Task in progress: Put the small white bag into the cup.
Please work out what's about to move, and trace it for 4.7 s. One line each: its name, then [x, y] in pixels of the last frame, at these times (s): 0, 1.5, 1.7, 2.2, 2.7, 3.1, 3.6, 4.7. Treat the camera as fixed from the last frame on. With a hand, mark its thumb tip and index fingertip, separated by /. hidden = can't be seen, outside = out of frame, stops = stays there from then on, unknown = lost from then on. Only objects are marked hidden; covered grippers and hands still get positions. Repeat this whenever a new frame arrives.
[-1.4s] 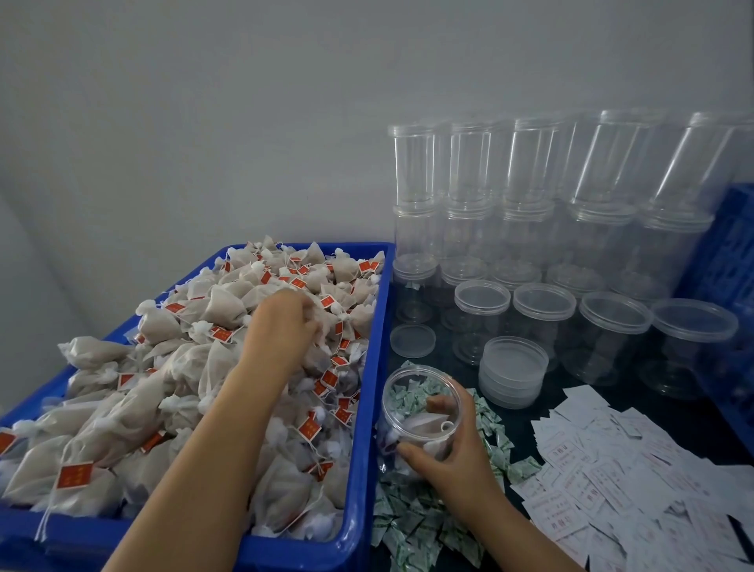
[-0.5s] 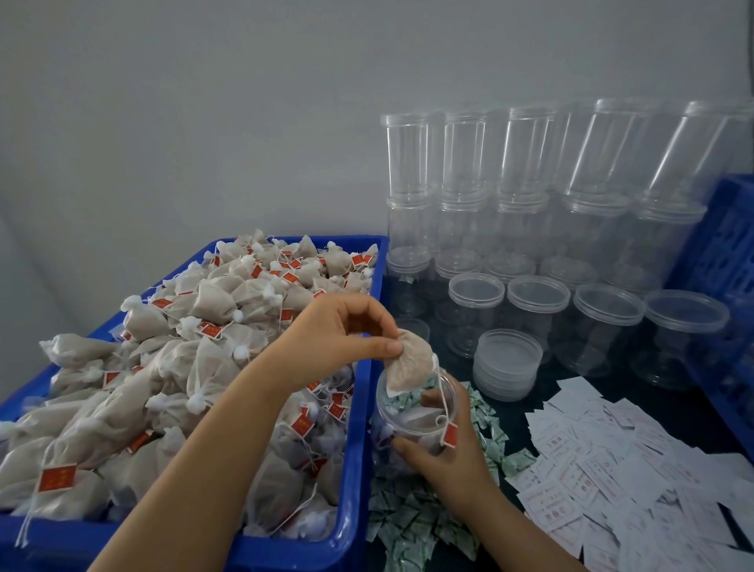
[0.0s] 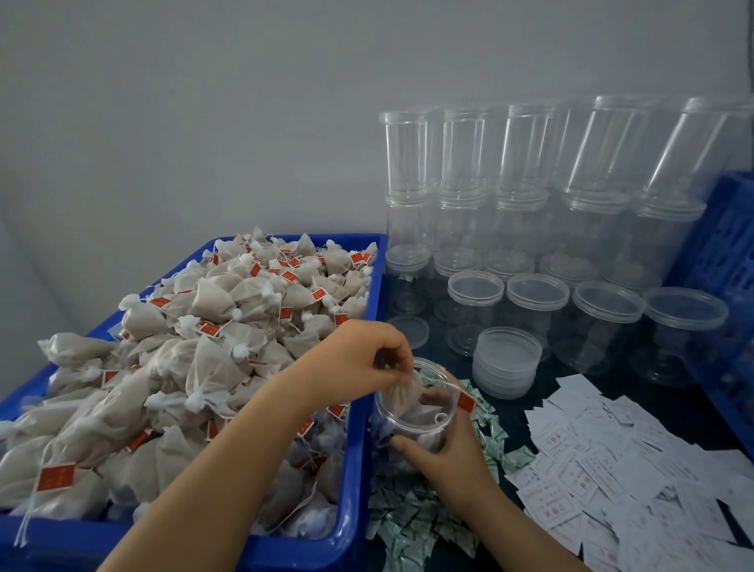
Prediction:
small white bag with red tag: hidden hidden hidden hidden [320, 293] [340, 280] [404, 319] [425, 395]
left hand: [408, 375]/[414, 374] [336, 314]/[333, 299] [338, 325]/[323, 313] [340, 320]/[297, 290] [333, 302]/[315, 277] [355, 288]/[332, 262] [408, 322]/[402, 296] [419, 384]/[431, 380]
right hand: [390, 449]/[416, 391] [387, 448]/[436, 364] stops

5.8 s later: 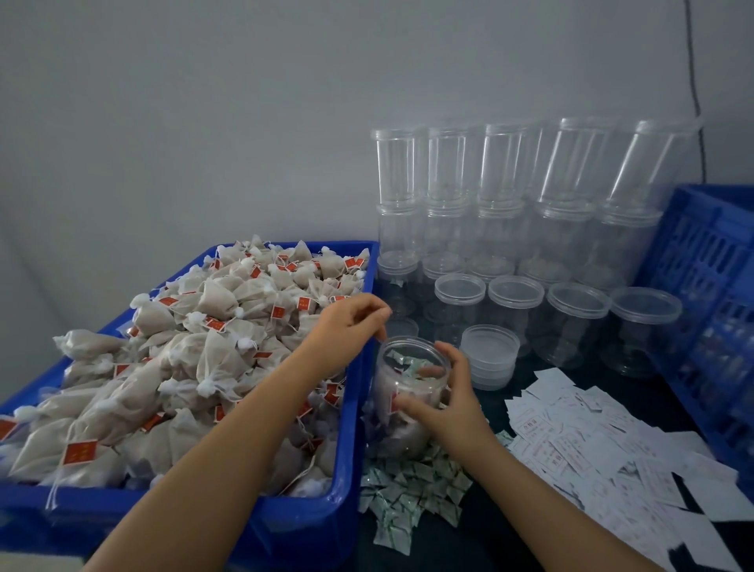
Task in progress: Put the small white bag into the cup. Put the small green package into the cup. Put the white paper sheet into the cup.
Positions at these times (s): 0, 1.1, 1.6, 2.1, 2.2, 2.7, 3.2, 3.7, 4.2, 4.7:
clear plastic cup: [408, 395] [532, 455] [532, 453] [535, 454] [534, 454] [535, 453] [697, 454] [746, 481] [711, 477] [705, 475]
small green packet: hidden hidden [484, 374] [526, 432] [524, 433] [537, 441] [690, 436] [741, 460] [708, 459] [697, 456]
white paper slip: hidden hidden hidden hidden hidden hidden hidden [585, 431] [597, 399] [688, 426]
left hand: [386, 310]/[395, 316] [414, 393]/[412, 401] [481, 359]/[483, 351] [515, 419]/[515, 414] [514, 419]/[513, 415] [532, 365]/[526, 369] [592, 434]/[575, 417] [606, 444]/[584, 417] [589, 398]/[588, 396] [631, 424]/[656, 422]
right hand: [386, 405]/[426, 342] [523, 489]/[546, 390] [522, 484]/[549, 392] [521, 486]/[547, 392] [520, 486]/[544, 391] [523, 495]/[554, 399] [680, 484]/[753, 404] [724, 503]/outside [695, 506]/outside [682, 498]/[744, 423]

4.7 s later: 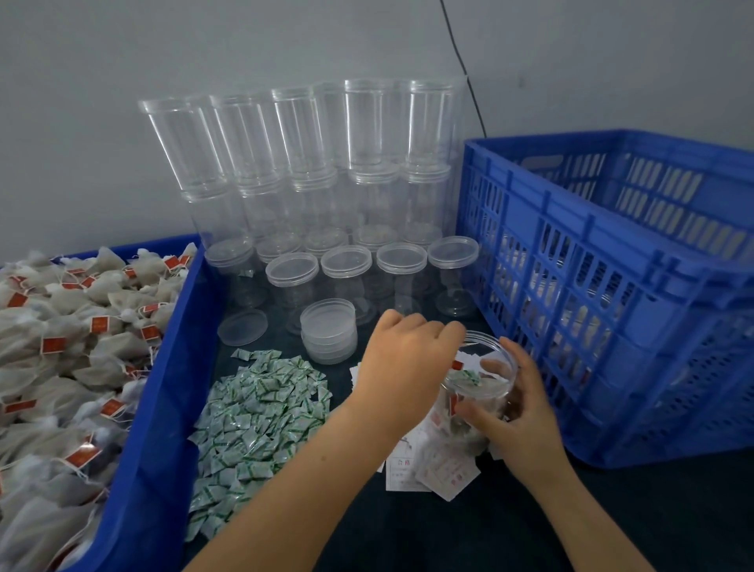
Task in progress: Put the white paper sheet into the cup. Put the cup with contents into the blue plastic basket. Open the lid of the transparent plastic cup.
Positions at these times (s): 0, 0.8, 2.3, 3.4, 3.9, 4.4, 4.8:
clear plastic cup: [472, 393] [478, 401] [480, 331] hidden hidden hidden hidden
white paper slip: [463, 354] [495, 382] hidden hidden hidden hidden hidden
left hand: [425, 364]/[438, 358] [483, 366]/[462, 375] [490, 412]/[460, 333] [526, 361]/[516, 312] [513, 362]/[505, 313] [468, 308]/[466, 264] [303, 332]/[306, 304]
right hand: [458, 418]/[496, 340] [456, 415]/[498, 341] [461, 329]/[430, 271] unknown

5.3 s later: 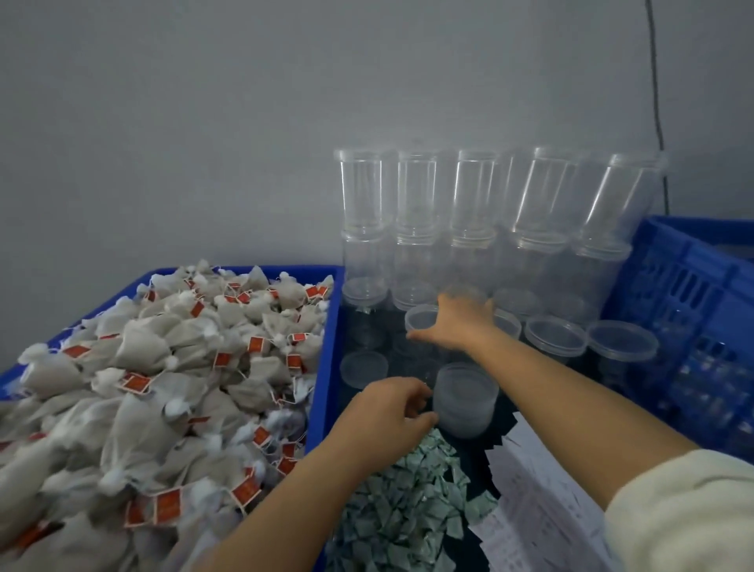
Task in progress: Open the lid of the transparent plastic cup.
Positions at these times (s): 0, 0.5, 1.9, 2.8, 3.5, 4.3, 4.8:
clear plastic cup: [426, 348] [404, 325] [453, 447] [466, 411] [482, 451] [403, 342] [326, 308]
clear plastic lid: [426, 318] [422, 287] [506, 453] [513, 421] [536, 452] [486, 283] [379, 348]
left hand: [440, 406]/[434, 386] [429, 382]/[398, 315] [470, 498]/[468, 383] [443, 455]/[470, 376] [480, 512]/[479, 398] [442, 371]/[377, 305] [371, 320]/[288, 282]
right hand: [404, 334]/[439, 303] [396, 291]/[430, 266] [506, 470]/[481, 421] [510, 393]/[481, 396] [543, 510]/[495, 403] [475, 273]/[504, 262] [353, 354]/[386, 333]

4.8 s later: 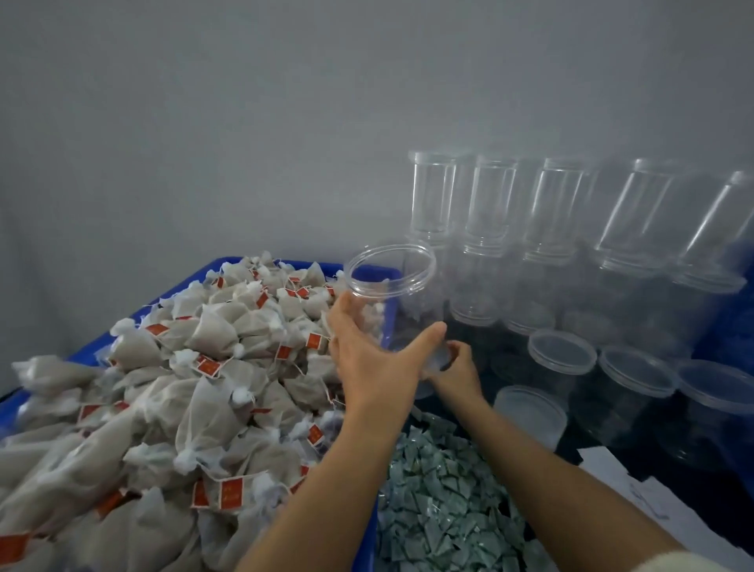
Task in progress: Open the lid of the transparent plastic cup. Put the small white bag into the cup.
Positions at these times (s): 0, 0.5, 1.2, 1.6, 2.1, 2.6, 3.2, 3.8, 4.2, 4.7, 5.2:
clear plastic cup: [395, 313] [410, 318] [479, 457] [454, 536] [454, 533] [454, 532] [456, 537] [458, 540] [451, 536] [451, 540] [453, 533]
clear plastic lid: [434, 357] [431, 367] [427, 386] stops
small white bag with red tag: hidden hidden hidden hidden [325, 364] [390, 357] [462, 444] [482, 501] [477, 520] [451, 555] [448, 568]
left hand: [444, 330]/[359, 282] [452, 343]/[377, 288] [390, 412]/[401, 380] [308, 385]/[308, 366] [318, 360]/[317, 346] [393, 349]/[383, 352] [472, 443]/[462, 424] [496, 499]/[488, 488] [489, 505]/[493, 507] [497, 487]/[504, 480] [350, 383]/[348, 335]
right hand: [407, 361]/[441, 343] [419, 358]/[428, 348] [452, 499]/[476, 425] outside/[455, 470] outside/[465, 467] outside/[463, 461] outside/[461, 464] [430, 568]/[457, 469] [427, 564]/[454, 468] outside/[456, 467] outside/[464, 463]

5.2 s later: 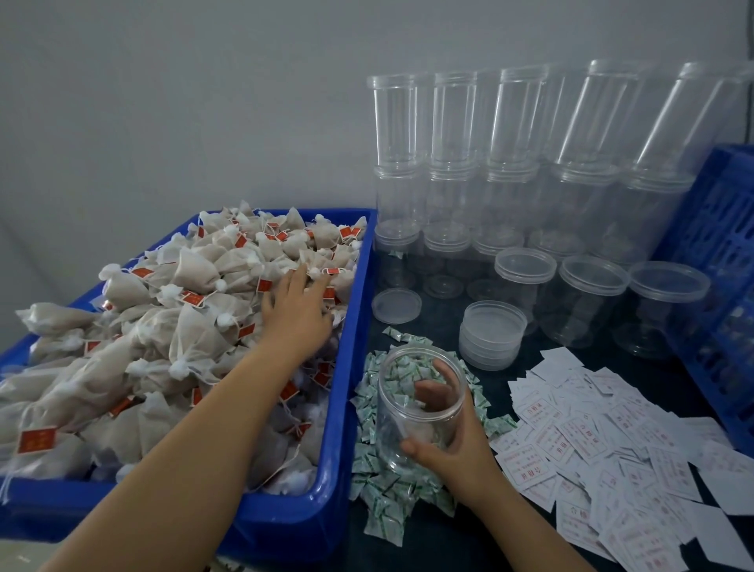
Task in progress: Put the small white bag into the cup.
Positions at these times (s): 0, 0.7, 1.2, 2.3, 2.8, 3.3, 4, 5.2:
small white bag with red tag: hidden hidden [310, 295] [391, 284] [418, 339] [430, 376] hidden [427, 422]
left hand: [329, 309]/[324, 267] [323, 316]/[316, 308] [318, 296]/[307, 296] [386, 279]/[398, 258] [425, 331]/[434, 318] [433, 376]/[429, 359] [432, 397]/[438, 405] [351, 277]/[347, 247]

